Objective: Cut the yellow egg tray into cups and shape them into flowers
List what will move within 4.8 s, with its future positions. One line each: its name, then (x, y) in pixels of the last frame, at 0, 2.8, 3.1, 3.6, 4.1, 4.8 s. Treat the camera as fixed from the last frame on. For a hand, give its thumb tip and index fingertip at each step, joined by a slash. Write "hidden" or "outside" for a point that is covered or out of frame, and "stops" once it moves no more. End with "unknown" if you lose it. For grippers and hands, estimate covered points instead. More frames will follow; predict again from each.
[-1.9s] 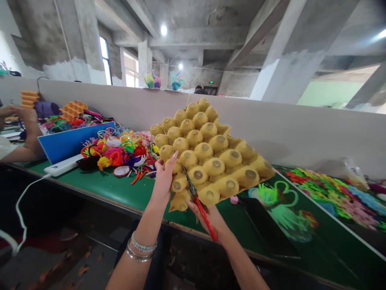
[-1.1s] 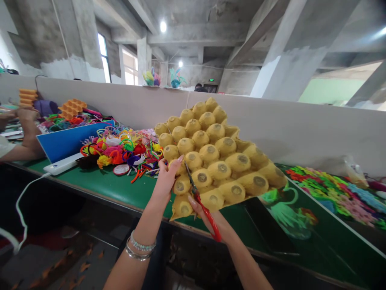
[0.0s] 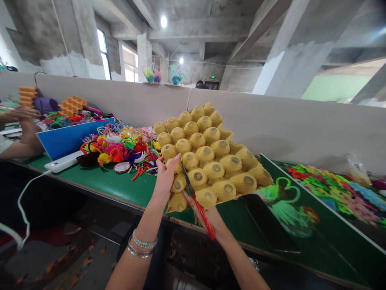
yellow egg tray: (205, 158) (185, 146) (171, 143) (186, 150) (190, 161) (190, 151)
red and yellow scissors: (196, 201) hidden (247, 218) (213, 207) (211, 211) (210, 209)
left hand: (177, 155)/(168, 156) (160, 151)/(154, 150) (158, 153)/(148, 153) (180, 163)/(165, 159) (180, 168)/(168, 163) (182, 166)/(167, 161)

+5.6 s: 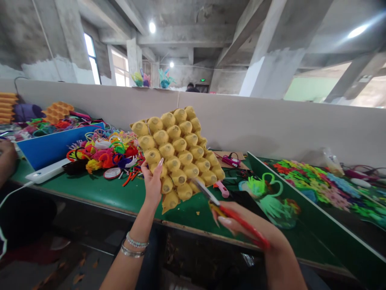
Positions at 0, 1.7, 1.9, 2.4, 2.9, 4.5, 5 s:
yellow egg tray: (176, 156) (201, 197) (202, 197) (201, 195) (199, 203) (165, 136) (157, 141)
red and yellow scissors: hidden (241, 185) (244, 186) (243, 186) (241, 189) (180, 147) (184, 149)
left hand: (160, 162)/(152, 160) (176, 180)/(172, 165) (176, 182)/(174, 166) (173, 184)/(172, 170) (173, 199)/(180, 189) (142, 190)/(142, 191) (141, 196)/(142, 196)

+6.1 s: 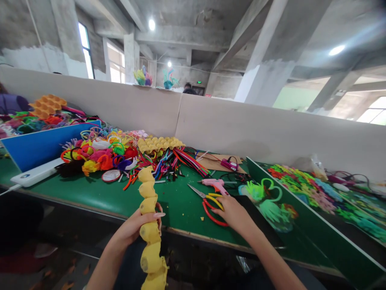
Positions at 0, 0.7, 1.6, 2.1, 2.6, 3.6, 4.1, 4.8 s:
red and yellow scissors: (210, 203) (216, 208) stops
yellow egg tray strip: (151, 230) (133, 223) (128, 222) (144, 218) (160, 211) (77, 203) (65, 206) (107, 197)
left hand: (159, 213)/(161, 209) (138, 202)/(139, 197) (135, 201)/(135, 197) (150, 200)/(150, 197) (164, 194)/(164, 191) (78, 188)/(77, 186) (73, 189)/(71, 187) (109, 187)/(109, 184)
right hand: (213, 208)/(213, 200) (158, 207)/(153, 195) (144, 229)/(139, 209) unknown

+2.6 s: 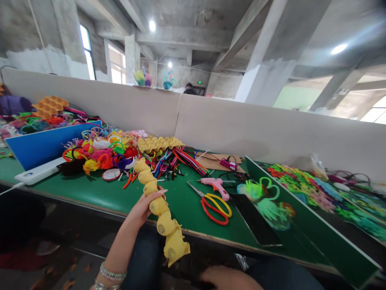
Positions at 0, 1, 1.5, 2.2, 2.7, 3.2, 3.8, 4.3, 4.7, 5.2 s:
yellow egg tray strip: (159, 208) (78, 199) (67, 201) (107, 194) (139, 187) (154, 187) (161, 193) (145, 196) (152, 187) (149, 192)
left hand: (162, 191)/(162, 189) (79, 185)/(78, 183) (74, 185)/(72, 184) (109, 184)/(109, 182) (148, 179)/(146, 176) (154, 179)/(153, 176) (169, 185)/(164, 185) (144, 205)/(150, 193) (150, 194)/(155, 179) (168, 207)/(165, 196)

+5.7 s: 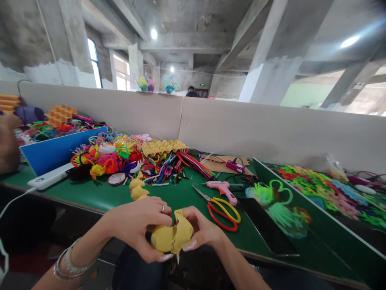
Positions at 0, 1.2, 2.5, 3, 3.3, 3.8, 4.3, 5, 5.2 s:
yellow egg tray strip: (154, 217) (135, 195) (151, 202) (148, 226) (121, 247) (157, 204) (155, 202) (162, 190) (159, 191)
yellow egg tray cup: (183, 230) (194, 168) (187, 168) stops
yellow egg tray cup: hidden hidden (176, 208) (172, 237) (200, 195) (190, 158) (187, 177) stops
left hand: (163, 258)/(158, 236) (175, 207)/(163, 200) (167, 225)/(165, 208) (156, 264)/(158, 236) outside/(126, 268) (181, 220)/(179, 205) (176, 222)/(178, 201) (178, 207)/(175, 181) (171, 202)/(167, 191)
right hand: (189, 250)/(176, 228) (189, 171)/(192, 164) (185, 203)/(178, 196) (184, 230)/(170, 215) (214, 185)/(202, 184) (187, 158)/(193, 148) (188, 166)/(185, 158) (178, 195)/(179, 191) (177, 199)/(179, 189)

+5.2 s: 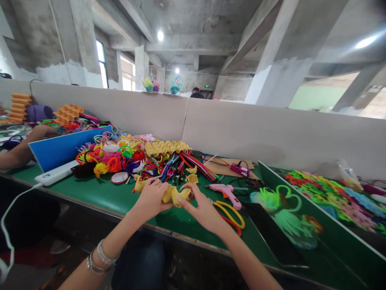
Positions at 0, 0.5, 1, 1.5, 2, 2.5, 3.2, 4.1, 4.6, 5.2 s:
yellow egg tray strip: (162, 192) (157, 209) (144, 242) (143, 228) (148, 216) (131, 224) (148, 200) (172, 201) (170, 220) (172, 231)
yellow egg tray cup: hidden (176, 211) (162, 244) (161, 224) (166, 212) (172, 188) (150, 169) stops
left hand: (173, 204)/(170, 192) (168, 235)/(160, 215) outside/(155, 249) (142, 259)/(145, 234) (148, 236)/(147, 220) (133, 248)/(134, 228) (165, 212)/(163, 192) (168, 210)/(167, 199) (170, 240)/(169, 223) (174, 261)/(168, 234)
right hand: (180, 201)/(182, 190) (171, 228)/(175, 205) (164, 286)/(162, 234) (169, 257)/(160, 218) (171, 232)/(165, 205) (178, 192)/(179, 183) (159, 183)/(153, 186) (173, 209)/(178, 192) (177, 239)/(174, 215) (186, 258)/(181, 223)

